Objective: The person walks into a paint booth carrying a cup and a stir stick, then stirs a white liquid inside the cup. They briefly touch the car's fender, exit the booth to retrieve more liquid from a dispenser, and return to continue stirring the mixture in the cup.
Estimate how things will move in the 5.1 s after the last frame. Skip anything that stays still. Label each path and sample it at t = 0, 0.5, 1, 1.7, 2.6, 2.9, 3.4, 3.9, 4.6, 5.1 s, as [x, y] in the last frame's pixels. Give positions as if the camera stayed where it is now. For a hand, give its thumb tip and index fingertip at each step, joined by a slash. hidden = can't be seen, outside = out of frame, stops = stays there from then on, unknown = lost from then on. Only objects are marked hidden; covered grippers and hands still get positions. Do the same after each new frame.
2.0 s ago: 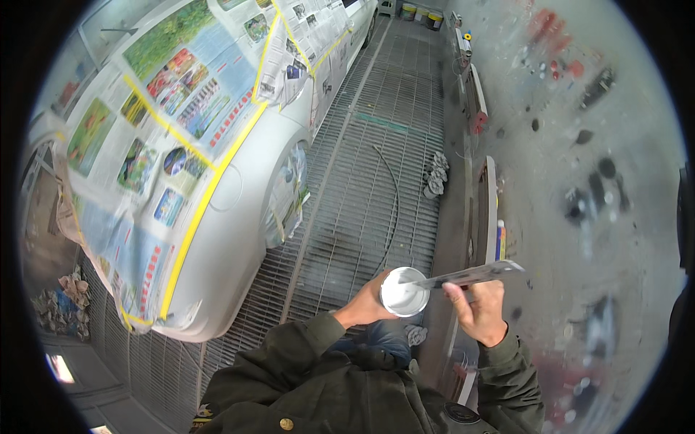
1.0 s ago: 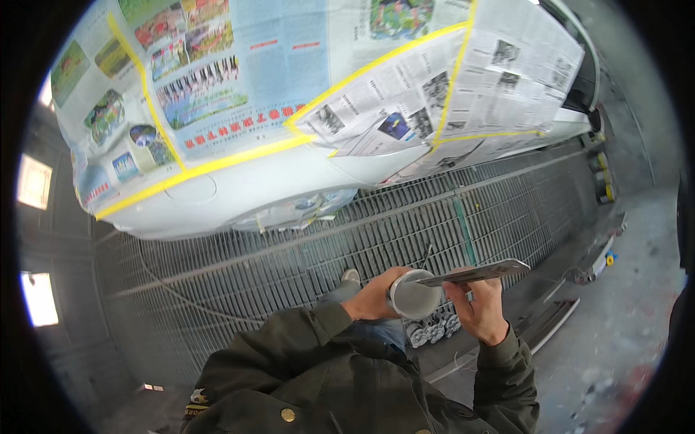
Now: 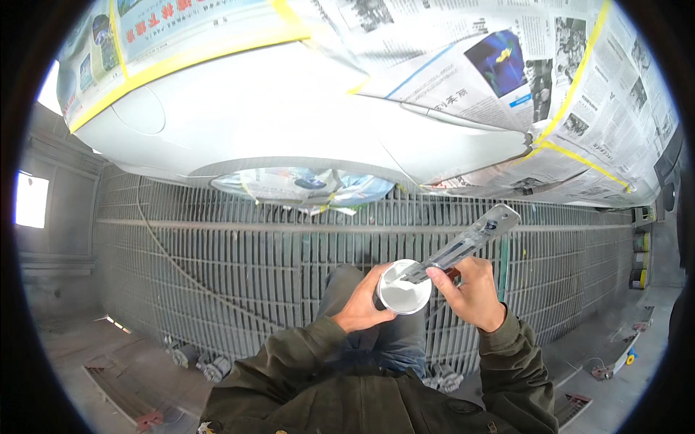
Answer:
white paper cup: [404, 288] [408, 244] [419, 214] [417, 256] [414, 257] [412, 242] [409, 204] [409, 198] [420, 263] [433, 267]
metal stir stick: [460, 246] [457, 215] [470, 175] [465, 250] [452, 242] [461, 214] [475, 156] [467, 146] [465, 216] [484, 224]
left hand: [397, 311]/[397, 265] [409, 264]/[404, 231] [420, 240]/[410, 203] [415, 276]/[415, 243] [419, 276]/[408, 244] [413, 263]/[406, 230] [409, 232]/[402, 191] [412, 226]/[404, 187] [416, 281]/[428, 250] unknown
right hand: [431, 274]/[438, 266] [438, 233]/[439, 227] [453, 194]/[450, 188] [436, 269]/[440, 259] [429, 257]/[426, 247] [435, 234]/[437, 232] [450, 176]/[453, 187] [449, 163]/[454, 173] [404, 327]/[401, 325] [413, 370]/[404, 360]

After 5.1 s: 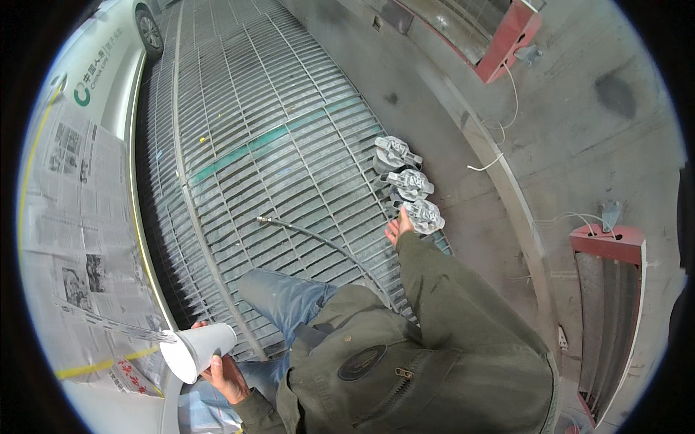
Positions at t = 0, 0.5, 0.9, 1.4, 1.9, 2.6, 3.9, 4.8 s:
white paper cup: [208, 358] [202, 340] [207, 350] [230, 318] [219, 337] [229, 365] [184, 330] [180, 332]
metal stir stick: [126, 340] [116, 314] [122, 329] [156, 268] [142, 306] [158, 340] [107, 303] [95, 308]
paint can with pouring lid: [408, 186] [408, 186] [408, 186] [356, 183] [302, 183] [311, 246] [133, 420] [135, 417]
right hand: [405, 207]/[398, 219] [402, 211]/[398, 226] [404, 169]/[395, 188] [342, 150]/[346, 161] [304, 141]/[316, 141] [288, 223]/[297, 200] unknown

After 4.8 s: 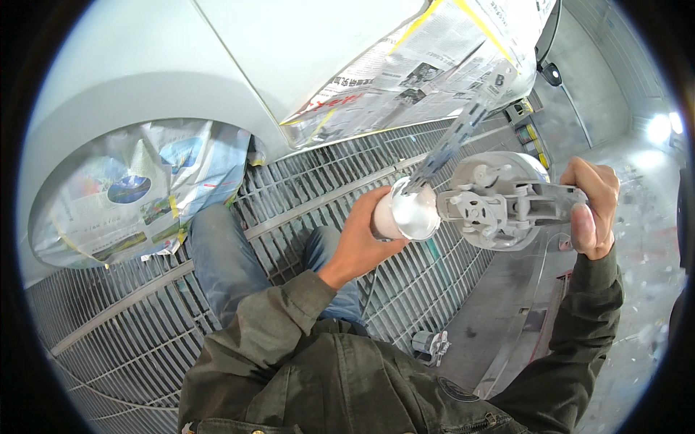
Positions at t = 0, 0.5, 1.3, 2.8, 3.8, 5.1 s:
white paper cup: [407, 212] [384, 210] [379, 207] [406, 209] [405, 208] [379, 216]
metal stir stick: [458, 130] [427, 117] [423, 105] [460, 129] [458, 125] [414, 133]
paint can with pouring lid: [498, 200] [524, 213] [521, 210] [490, 190] [491, 189] [454, 259]
left hand: [404, 242]/[388, 190] [391, 238]/[380, 193] [384, 238]/[375, 196] [400, 239]/[390, 189] [400, 239]/[389, 187] [384, 246]/[373, 209]
right hand: [570, 211]/[573, 192] [514, 159]/[542, 170] [495, 150]/[516, 148] [548, 175]/[565, 173] [562, 172]/[562, 166] [502, 250]/[485, 258]

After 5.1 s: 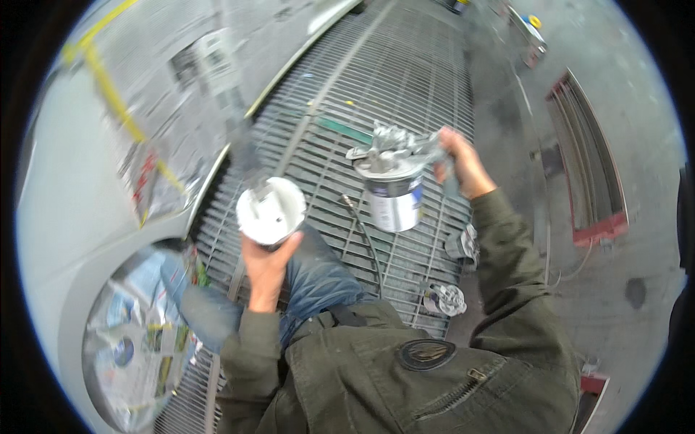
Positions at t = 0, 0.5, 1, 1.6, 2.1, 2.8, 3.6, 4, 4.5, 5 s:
white paper cup: [271, 213] [251, 255] [261, 262] [283, 263] [243, 268] [239, 266] [219, 267] [217, 268] [215, 268] [227, 270]
metal stir stick: [233, 114] [197, 174] [197, 180] [258, 156] [239, 261] [225, 243] [178, 227] [172, 262] [157, 237] [205, 273]
paint can with pouring lid: [392, 182] [458, 216] [445, 219] stops
left hand: [297, 237]/[265, 209] [273, 271]/[250, 243] [290, 275]/[269, 243] [305, 284]/[268, 244] [266, 284]/[224, 259] [263, 275]/[217, 257] [248, 275]/[203, 258] [244, 278]/[201, 262] [241, 274]/[197, 262] [249, 275]/[204, 266]
right hand: [441, 131]/[431, 151] [451, 218]/[445, 225] [409, 213]/[408, 210] [262, 225]/[272, 209] [234, 288]/[197, 289] [217, 285]/[183, 282] [186, 275]/[157, 266] [186, 298]/[161, 289] [172, 278]/[149, 275] [204, 307]/[172, 310]

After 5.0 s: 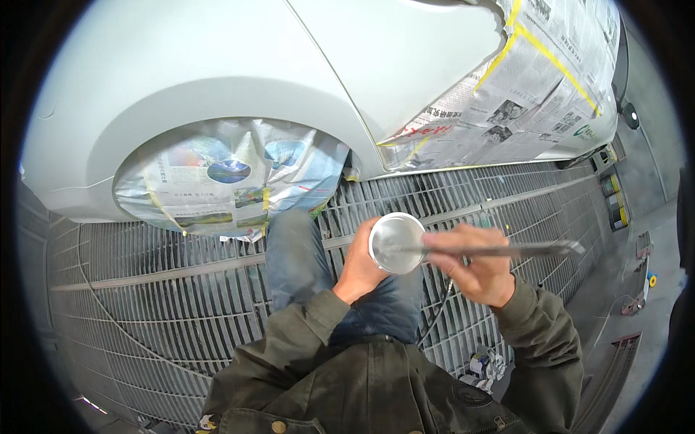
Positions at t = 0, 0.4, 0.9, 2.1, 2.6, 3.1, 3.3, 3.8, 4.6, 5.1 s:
white paper cup: [396, 243] [392, 240] [397, 243] [371, 144] [355, 122] [351, 127] [350, 126] [361, 120] [357, 118] [345, 119]
metal stir stick: [489, 250] [486, 221] [474, 208] [426, 52] [401, 25] [395, 41] [392, 42] [405, 37] [413, 26] [421, 19]
left hand: [405, 263]/[383, 221] [407, 264]/[382, 220] [406, 268]/[392, 223] [394, 176]/[356, 136] [382, 155]/[338, 116] [379, 157]/[340, 118] [380, 157]/[342, 117] [390, 152]/[350, 115] [384, 148]/[338, 110] [380, 147]/[339, 113]
right hand: [430, 256]/[424, 234] [437, 238]/[433, 216] [427, 232]/[421, 214] [409, 84]/[417, 100] [390, 46]/[396, 64] outside outside [412, 24]/[403, 33] [427, 6]/[417, 19] outside/[441, 7]

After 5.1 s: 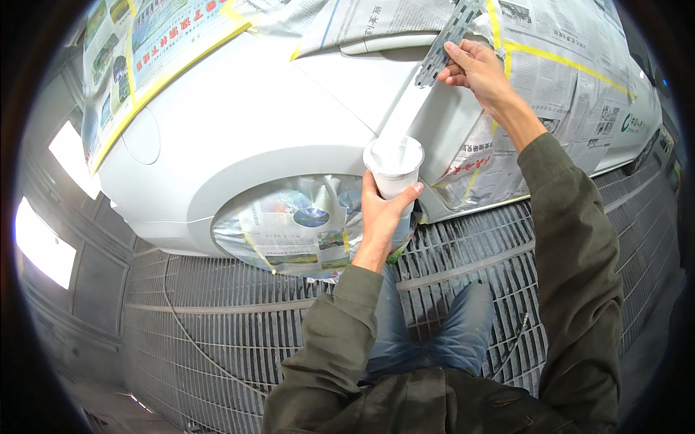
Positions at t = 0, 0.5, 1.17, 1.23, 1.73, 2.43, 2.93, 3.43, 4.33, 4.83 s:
white paper cup: [393, 167] [424, 208] [455, 260] [456, 258] [459, 254] [455, 258] [449, 266] [464, 268] [470, 280] [481, 290]
metal stir stick: [429, 71] [444, 126] [480, 210] [483, 209] [495, 221] [495, 220] [498, 217] [508, 217] [524, 274] [497, 204]
left hand: [422, 186]/[391, 163] [443, 230]/[413, 198] [465, 281]/[450, 248] [466, 280]/[452, 245] [473, 277]/[454, 246] [459, 287]/[456, 245] [453, 293]/[456, 248] [475, 294]/[463, 253] [480, 304]/[466, 262] [480, 317]/[491, 284]
right hand: [445, 43]/[441, 55] [441, 169]/[442, 165] [466, 235]/[457, 225] [470, 235]/[462, 225] [477, 244]/[472, 234] [473, 244]/[467, 231] [475, 244]/[464, 232] [490, 239]/[484, 230] [497, 284]/[490, 272] [531, 324]/[533, 319]

